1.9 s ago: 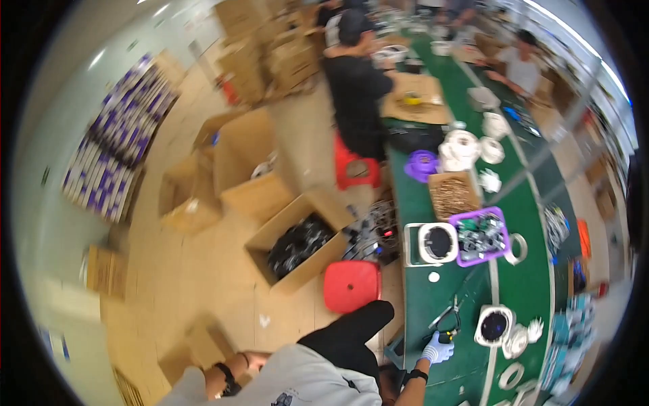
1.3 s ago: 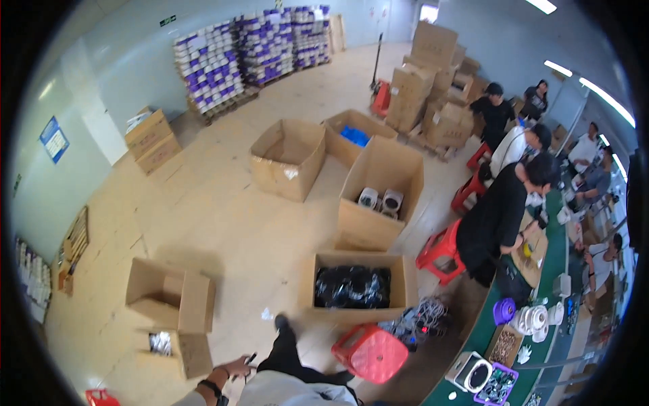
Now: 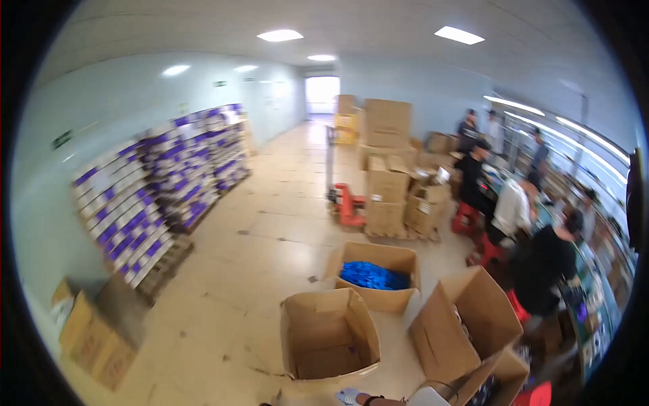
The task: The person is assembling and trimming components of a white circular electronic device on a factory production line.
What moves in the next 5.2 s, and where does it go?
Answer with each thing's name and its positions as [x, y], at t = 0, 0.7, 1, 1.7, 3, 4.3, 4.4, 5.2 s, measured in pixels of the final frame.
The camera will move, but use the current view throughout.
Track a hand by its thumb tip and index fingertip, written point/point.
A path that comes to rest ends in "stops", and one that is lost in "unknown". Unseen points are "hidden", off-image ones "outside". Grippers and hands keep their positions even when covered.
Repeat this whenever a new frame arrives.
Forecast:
left hand: outside [188, 309]/[189, 307] [192, 289]/[191, 289] [232, 220]/[230, 223] [283, 167]/[280, 166] [322, 144]/[322, 145] [325, 142]/[325, 143] [372, 140]/[374, 142]
right hand: [340, 396]/[343, 398] [290, 394]/[293, 401] [273, 290]/[276, 297] [291, 257]/[296, 261] [314, 183]/[315, 188] [339, 163]/[341, 166] [341, 163]/[342, 167] [383, 145]/[382, 147]

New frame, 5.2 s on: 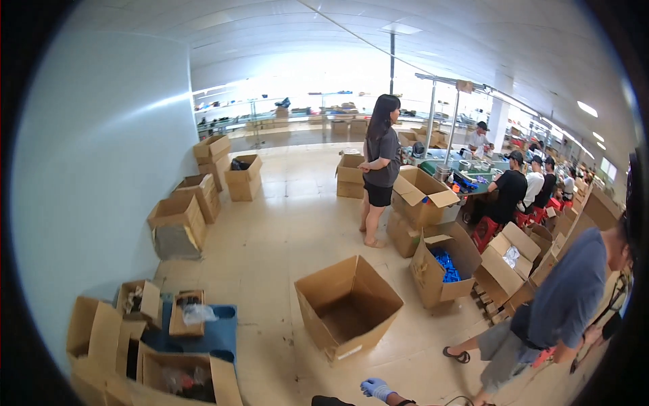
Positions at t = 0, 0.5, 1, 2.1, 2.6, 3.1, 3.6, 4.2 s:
black smartphone: hidden hidden hidden hidden [336, 165] [362, 155] [384, 148] [429, 153]
left hand: outside [222, 323]/[220, 317] [222, 252]/[220, 250] [300, 186]/[299, 188] [336, 171]/[335, 172] [350, 170]/[350, 171] [381, 152]/[381, 154] [425, 159]/[431, 158]
right hand: [361, 384]/[360, 387] [292, 296]/[294, 303] [320, 306]/[322, 310] [338, 197]/[337, 201] [369, 174]/[367, 176] [390, 154]/[387, 159] [402, 151]/[400, 154] [407, 157]/[406, 160]

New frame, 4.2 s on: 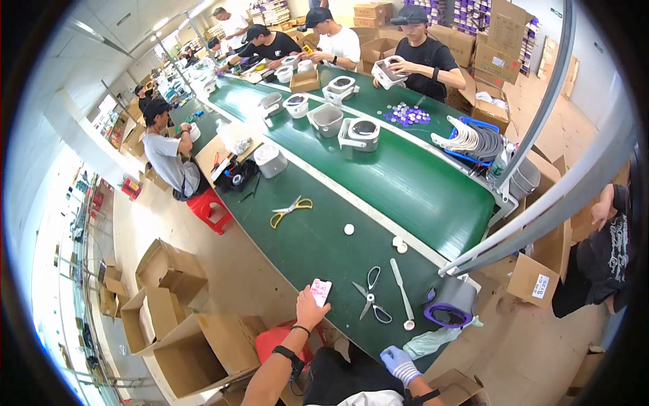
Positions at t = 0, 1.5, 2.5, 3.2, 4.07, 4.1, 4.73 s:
black smartphone: [320, 292] [291, 235] stops
white fan with black round center: [389, 71] [409, 176] [322, 246] [324, 257] stops
yellow-handled scissors: [290, 210] [290, 210] [290, 210] [290, 210] [294, 243] [296, 246] [289, 306]
gray-handled scissors: [370, 297] [370, 297] [366, 295] [391, 306] [371, 298] stops
left hand: [328, 305]/[307, 284] [384, 185]/[381, 181] [291, 254]/[295, 257] [282, 234]/[279, 229] [266, 233]/[271, 239] [267, 235]/[272, 242] [277, 286]/[274, 296]
right hand: [381, 354]/[385, 355] [341, 353]/[339, 356] [365, 302]/[378, 295] [393, 312]/[401, 311] [289, 247]/[309, 248] [289, 251]/[305, 251] [301, 293]/[288, 294]

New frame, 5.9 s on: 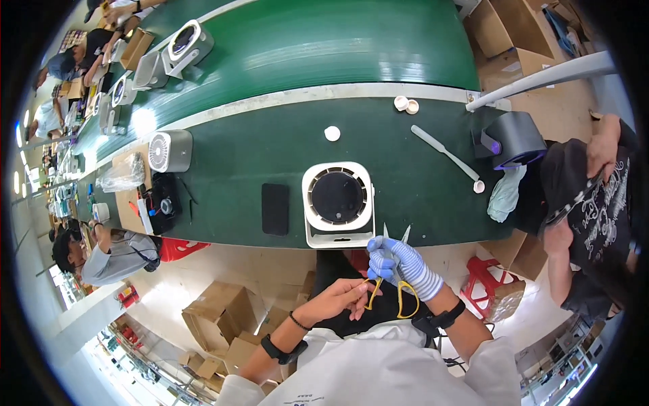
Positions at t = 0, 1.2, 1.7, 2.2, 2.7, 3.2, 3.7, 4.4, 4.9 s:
white fan with black round center: [338, 199] [338, 199] [338, 199] [344, 197] [346, 197] [351, 203] [351, 203] hidden hidden
yellow-handled scissors: [392, 276] [377, 276] [387, 269] [388, 268] [388, 267] [472, 187] hidden hidden hidden
left hand: [366, 285]/[378, 295] [344, 280]/[353, 291] [331, 238]/[338, 203] [348, 233]/[351, 181] [350, 232]/[355, 181] [293, 258]/[268, 230] [284, 305]/[289, 302] [253, 321]/[255, 318] [207, 334]/[209, 332]
right hand: [384, 239]/[373, 249] [379, 255]/[359, 255] [375, 248]/[364, 260] [372, 245]/[362, 260] [376, 242]/[368, 253] [439, 199]/[453, 177] [261, 221]/[284, 230] [192, 285]/[195, 281] [155, 296]/[157, 291]

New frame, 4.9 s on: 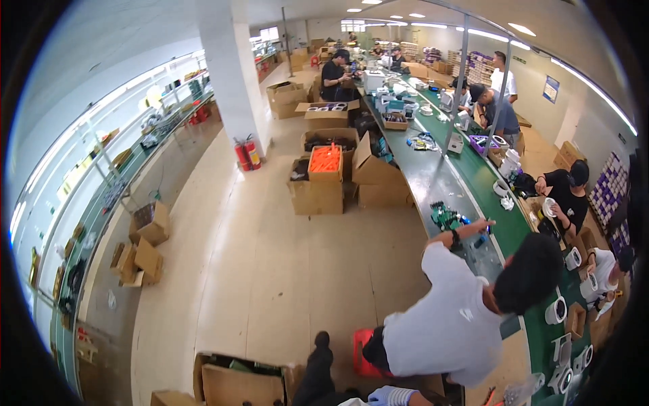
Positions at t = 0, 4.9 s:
left hand: outside [489, 127]/[487, 128]

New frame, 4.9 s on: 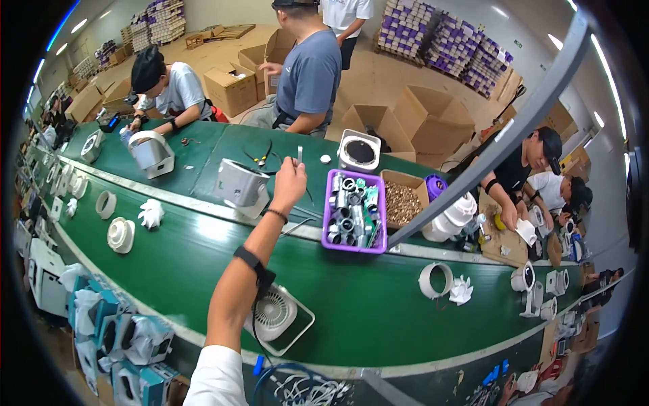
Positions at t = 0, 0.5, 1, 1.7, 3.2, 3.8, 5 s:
black smartphone: hidden hidden hidden hidden [560, 341] [556, 342] [545, 350]
metal tweezers: [300, 156] outside hidden hidden [571, 329] stops
left hand: [309, 167]/[305, 170] outside unknown

